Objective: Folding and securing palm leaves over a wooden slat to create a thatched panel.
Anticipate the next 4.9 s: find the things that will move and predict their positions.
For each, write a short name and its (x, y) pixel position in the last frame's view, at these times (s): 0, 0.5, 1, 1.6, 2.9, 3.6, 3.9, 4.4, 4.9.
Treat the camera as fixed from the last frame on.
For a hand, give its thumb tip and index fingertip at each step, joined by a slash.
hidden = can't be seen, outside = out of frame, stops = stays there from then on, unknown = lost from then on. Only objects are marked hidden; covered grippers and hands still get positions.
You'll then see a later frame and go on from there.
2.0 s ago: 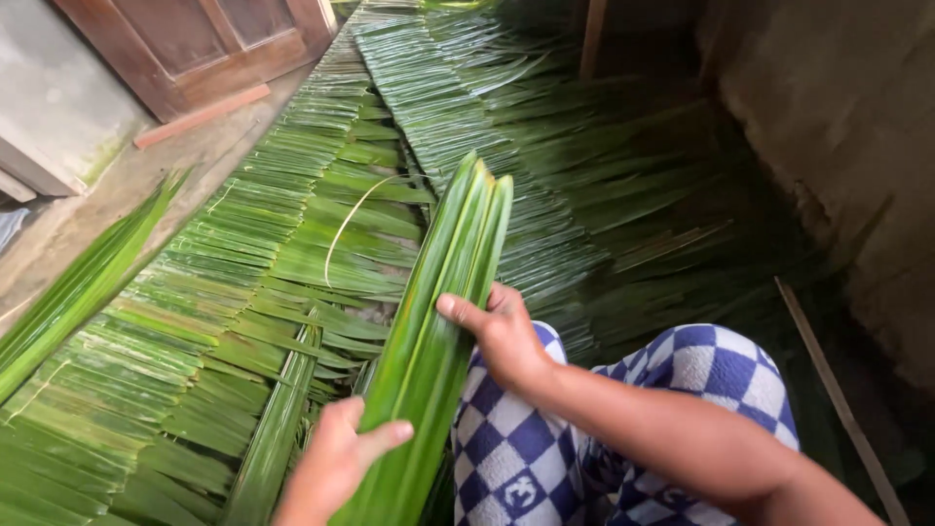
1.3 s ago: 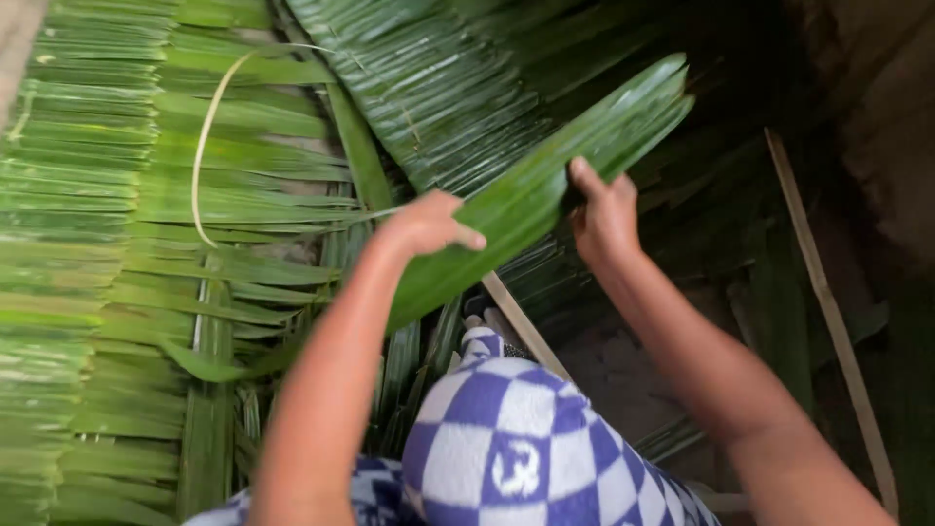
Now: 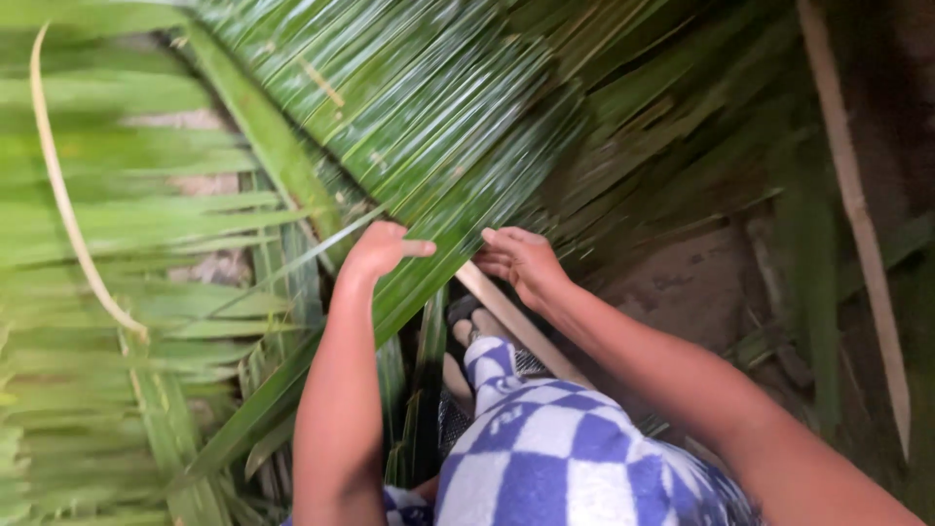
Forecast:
long green palm leaves: (446, 237) (457, 233) (459, 218) (459, 209) (462, 198) (513, 173) (517, 162) (515, 162) (500, 160)
left hand: (434, 250)/(404, 236) (451, 261)/(422, 245) (441, 244)/(413, 229) (439, 239)/(409, 228) (428, 210)/(417, 210) (429, 224)/(418, 221) (416, 216)/(416, 219) (425, 234)/(438, 245) (422, 243)/(423, 242)
right hand: (486, 224)/(494, 233) (453, 224)/(468, 226) (459, 217)/(469, 222) (459, 209)/(474, 215) (471, 222)/(477, 240) (481, 207)/(471, 228) (450, 193)/(479, 206) (446, 197)/(474, 209) (432, 191)/(462, 205)

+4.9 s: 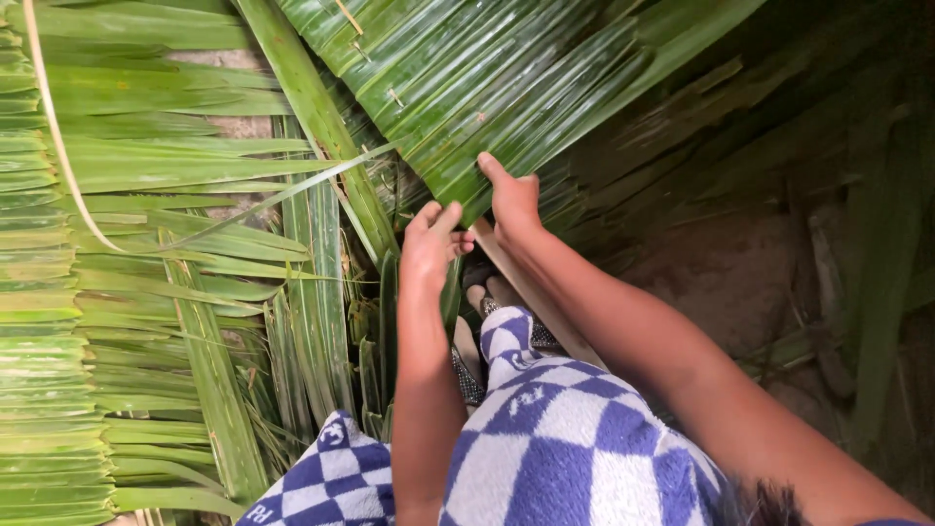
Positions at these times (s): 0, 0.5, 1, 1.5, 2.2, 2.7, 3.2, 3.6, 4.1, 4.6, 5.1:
long green palm leaves: (544, 124) (552, 125) (549, 121) (537, 115) (532, 101) (525, 96) (527, 102) (534, 118) (537, 116) (542, 122) (535, 110)
left hand: (454, 205)/(454, 205) (448, 198)/(449, 209) (459, 209)/(462, 224) (453, 203)/(454, 213) (433, 187)/(437, 195) (426, 142)/(416, 154) (442, 136)/(433, 140) (445, 143)/(435, 142) (451, 142)/(439, 134) stops
right hand: (470, 151)/(497, 170) (474, 148)/(503, 167) (471, 150)/(501, 169) (473, 145)/(497, 160) (462, 132)/(485, 145) (454, 133)/(479, 141) (472, 154)/(480, 163) (484, 165)/(488, 190) (493, 166)/(500, 186) (497, 164)/(500, 180) (488, 159)/(494, 173)

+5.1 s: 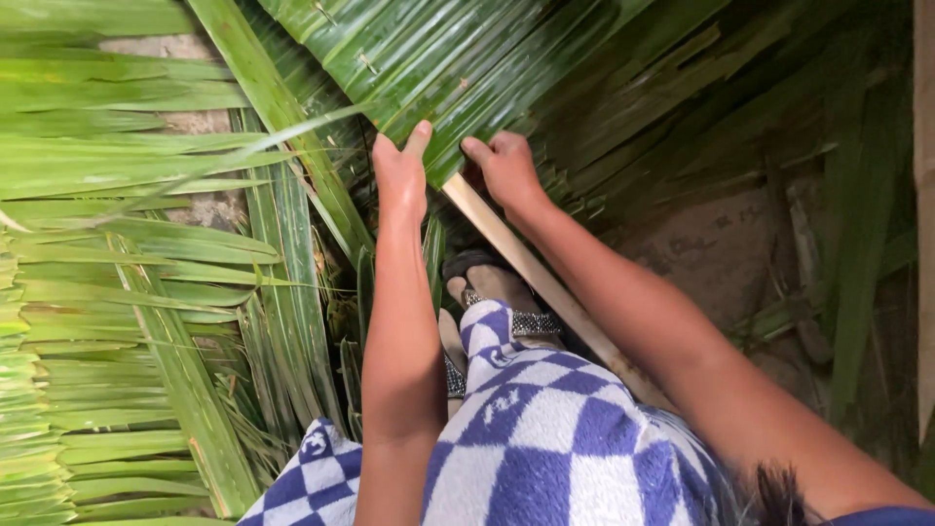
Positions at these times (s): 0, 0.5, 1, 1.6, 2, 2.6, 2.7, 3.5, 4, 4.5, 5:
long green palm leaves: (511, 91) (510, 73) (517, 63) (510, 84) (509, 76) (519, 90) (522, 88) (527, 92) (527, 92) (531, 82) (531, 86)
thin binding strip: (37, 231) (37, 231) (37, 231) (37, 231) (37, 231) (37, 231) (37, 231) (335, 303) (331, 355) (451, 380) (334, 445)
left hand: (429, 123)/(408, 118) (429, 120)/(408, 115) (429, 122)/(410, 119) (431, 121)/(401, 121) (426, 126)/(408, 123) (326, 37)/(313, 20) (329, 13)/(325, 4) (405, 135)/(406, 134) (417, 120)/(417, 125) (427, 124)/(422, 129) (428, 132)/(417, 129)
right hand: (466, 144)/(472, 158) (452, 115)/(464, 115) (439, 100)/(474, 133) (464, 130)/(461, 156) (440, 112)/(460, 127) (452, 130)/(456, 139) (458, 130)/(452, 136) (448, 121)/(469, 136) stops

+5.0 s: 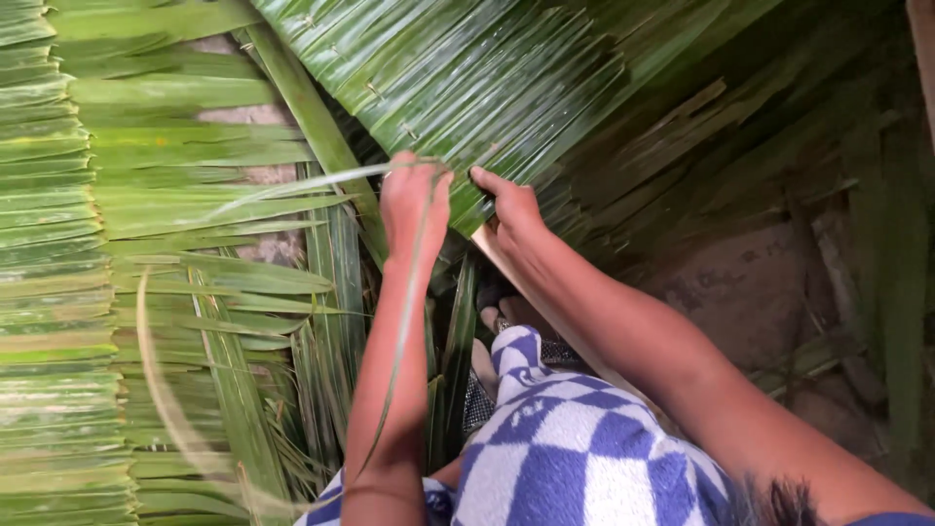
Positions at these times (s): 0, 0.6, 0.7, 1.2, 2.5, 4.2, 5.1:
long green palm leaves: (541, 131) (540, 131) (540, 132) (538, 133) (532, 127) (546, 157) (541, 150)
thin binding strip: (358, 468) (307, 486) (149, 509) (207, 368) (225, 400) (284, 228) (354, 130)
left hand: (447, 175)/(437, 173) (434, 201)/(435, 196) (438, 195)/(433, 191) (450, 194)/(456, 196) (457, 204)/(433, 197) outside (400, 108)/(389, 100)
right hand: (469, 167)/(487, 177) (467, 161)/(489, 172) (467, 161)/(489, 174) (468, 165)/(493, 178) (449, 160)/(486, 175) (476, 175)/(501, 190) (468, 176)/(490, 187)

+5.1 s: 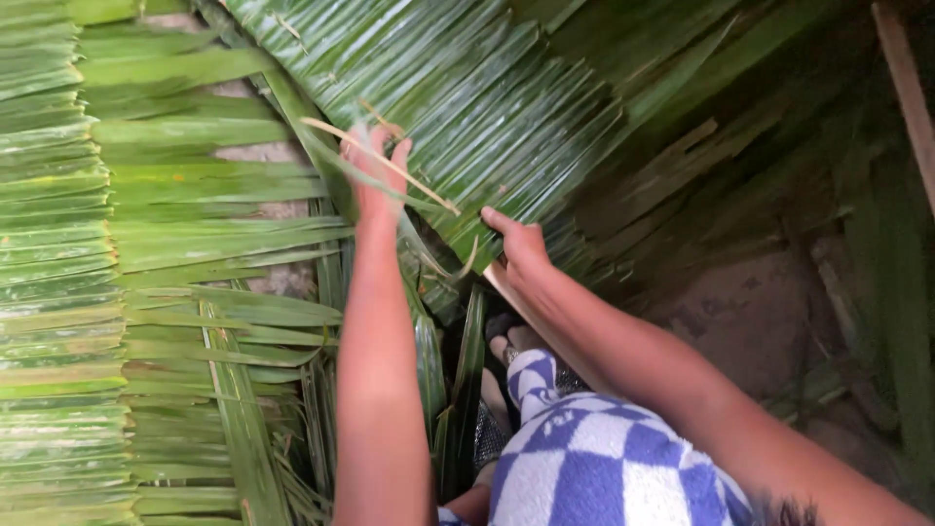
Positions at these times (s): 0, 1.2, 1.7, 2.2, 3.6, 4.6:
thin binding strip: (365, 168) (210, 217) (373, 235) (291, 325) (197, 269) (150, 307)
left hand: (409, 146)/(399, 138) (385, 242)/(411, 242) (472, 239)/(475, 244) (430, 250)/(382, 217) (477, 246)/(466, 224) (474, 254)/(470, 235)
right hand: (474, 208)/(495, 217) (474, 196)/(500, 207) (475, 203)/(500, 216) (474, 201)/(497, 212) (473, 199)/(498, 211) (472, 183)/(477, 142)

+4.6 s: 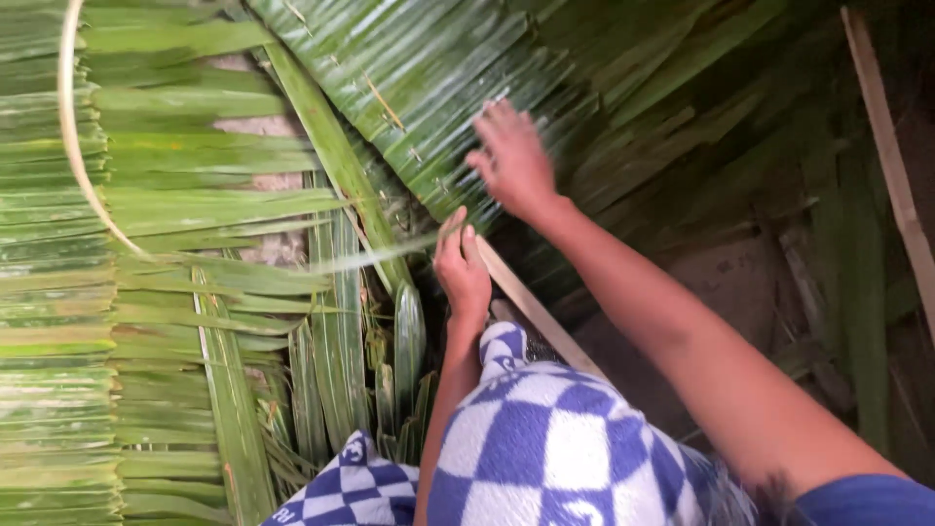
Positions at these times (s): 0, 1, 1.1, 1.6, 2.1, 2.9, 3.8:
thatched palm panel on wooden slat: (431, 80) (428, 84) (427, 77) outside outside (412, 21) (433, 43)
thin binding strip: (153, 260) (303, 144) (309, 146) (179, 344) (368, 79) (224, 118) (241, 105)
left hand: (469, 229)/(466, 210) (440, 225)/(463, 237) (455, 228)/(475, 239) (481, 232)/(470, 209) (487, 203)/(472, 188) (448, 176)/(471, 191) (445, 154)/(471, 167)
right hand: (469, 160)/(476, 120) (432, 174)/(437, 122) (438, 179)/(440, 127) (537, 294)/(535, 306) (545, 285)/(541, 295) (446, 135)/(450, 93) (507, 220)/(518, 210)

